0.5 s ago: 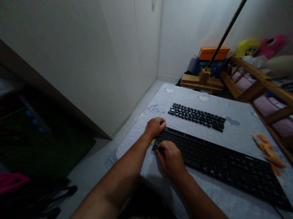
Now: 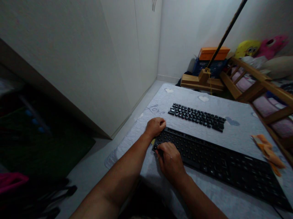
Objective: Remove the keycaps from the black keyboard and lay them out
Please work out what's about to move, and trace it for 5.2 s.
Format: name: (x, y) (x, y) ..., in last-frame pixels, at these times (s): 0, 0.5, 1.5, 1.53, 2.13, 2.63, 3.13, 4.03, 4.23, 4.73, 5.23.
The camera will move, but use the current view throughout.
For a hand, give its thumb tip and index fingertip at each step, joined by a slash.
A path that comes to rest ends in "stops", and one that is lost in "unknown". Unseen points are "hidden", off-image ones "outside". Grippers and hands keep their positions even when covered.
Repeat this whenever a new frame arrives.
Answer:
wire keycap puller with black handle: (161, 152) (168, 149) (161, 153) (161, 153) (170, 152) (186, 144) (187, 143) (186, 141) (186, 140) (190, 138) (194, 136)
black keycap: (155, 148) (155, 148) (155, 148) (155, 148) (158, 146) (166, 144) (168, 146) (171, 140) (172, 140) (175, 139) (177, 136)
left hand: (165, 123)/(166, 125) (165, 123)/(165, 125) (165, 123)/(166, 125) (165, 123)/(166, 125) (165, 123)/(166, 125) (164, 124)/(164, 124) (154, 146)/(158, 142) (171, 142)/(170, 139) (174, 142)/(172, 138) (176, 141)/(175, 136) (175, 139)/(180, 136)
right hand: (159, 150)/(157, 153) (160, 148)/(159, 148) (159, 150)/(157, 153) (159, 150)/(157, 153) (164, 149)/(159, 149) (172, 142)/(170, 144) (171, 141)/(172, 140) unknown

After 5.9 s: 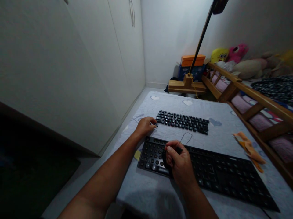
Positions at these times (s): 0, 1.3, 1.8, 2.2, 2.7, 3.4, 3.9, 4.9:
wire keycap puller with black handle: (179, 147) (174, 149) (173, 150) (173, 149) (176, 145) (174, 145) (163, 171) (159, 178)
right hand: (167, 146)/(167, 147) (162, 149)/(162, 149) (161, 151)/(161, 150) (161, 151)/(161, 151) (165, 147)/(161, 153) (163, 148)/(158, 153) (154, 172)/(152, 168) (149, 175)/(149, 176)

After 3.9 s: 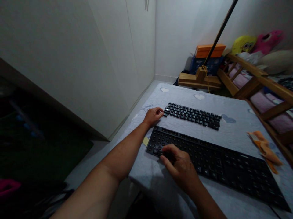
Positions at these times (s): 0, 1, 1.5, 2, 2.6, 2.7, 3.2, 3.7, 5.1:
wire keycap puller with black handle: (171, 157) (166, 163) (164, 163) (167, 159) (167, 160) (168, 159) (166, 158) (168, 155) (169, 148)
left hand: (163, 113)/(164, 113) (162, 114)/(163, 113) (162, 114)/(163, 113) (162, 114)/(164, 114) (162, 114)/(163, 114) (162, 114)/(163, 114) (162, 114)/(164, 113) (162, 116)/(165, 116) (153, 138)/(158, 138)
right hand: (162, 157)/(160, 153) (156, 158)/(157, 159) (158, 159)/(157, 161) (162, 156)/(160, 158) (159, 157)/(161, 158) (158, 157)/(160, 158) (158, 156)/(160, 155) (160, 153)/(159, 153) (160, 150)/(160, 150)

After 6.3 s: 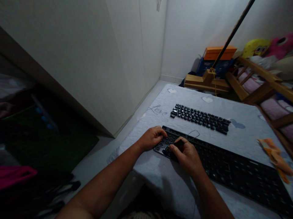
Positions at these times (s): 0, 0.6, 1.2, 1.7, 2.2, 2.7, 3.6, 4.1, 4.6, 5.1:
wire keycap puller with black handle: (182, 142) (190, 151) (207, 160) (220, 162) (218, 162) (233, 158) (180, 118) stops
black keycap: (165, 150) (170, 149) (171, 138) (177, 120) (178, 119) stops
left hand: (161, 138)/(166, 138) (168, 150)/(172, 147) (171, 140)/(173, 135) (176, 121)/(178, 119) (177, 120)/(179, 118) (170, 113)/(172, 109) (164, 112)/(167, 111) stops
right hand: (170, 145)/(172, 148) (174, 149)/(174, 148) (193, 154)/(190, 152) (204, 154)/(203, 152) (203, 155)/(202, 154) (216, 155)/(215, 159) (177, 120)/(177, 118) stops

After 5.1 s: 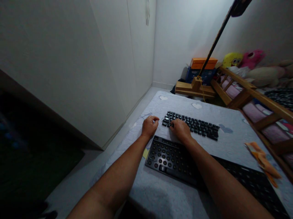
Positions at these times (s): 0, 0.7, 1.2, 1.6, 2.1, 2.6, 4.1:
wire keycap puller with black handle: (173, 125) (204, 166) (181, 182) (176, 183) (176, 182) (179, 179) (175, 171)
left hand: (156, 121)/(159, 120) (156, 121)/(159, 121) (156, 121)/(159, 121) (156, 121)/(159, 121) (156, 121)/(159, 121) (157, 122)/(160, 121) (166, 138)/(167, 138)
right hand: (171, 127)/(170, 126) (187, 156)/(183, 160) (170, 178)/(168, 176) (167, 180)/(165, 180) (169, 180)/(168, 181) (171, 176)/(170, 177) (166, 169)/(165, 170)

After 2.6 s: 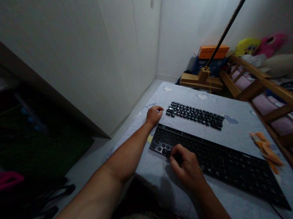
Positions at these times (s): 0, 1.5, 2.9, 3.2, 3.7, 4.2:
wire keycap puller with black handle: (180, 160) (177, 154) (189, 146) (191, 145) (193, 148) (203, 149)
black keycap: (165, 152) (165, 152) (173, 142) (175, 140) (178, 140) (184, 142)
left hand: (161, 111)/(163, 111) (170, 126)/(170, 126) (171, 140)/(178, 138) (173, 144)/(178, 140) (175, 143)/(178, 139) (178, 143)/(181, 139)
right hand: (173, 157)/(173, 159) (168, 152)/(168, 153) (177, 144)/(177, 145) (179, 144)/(179, 143) (183, 143)/(182, 145) (190, 141)/(188, 144)

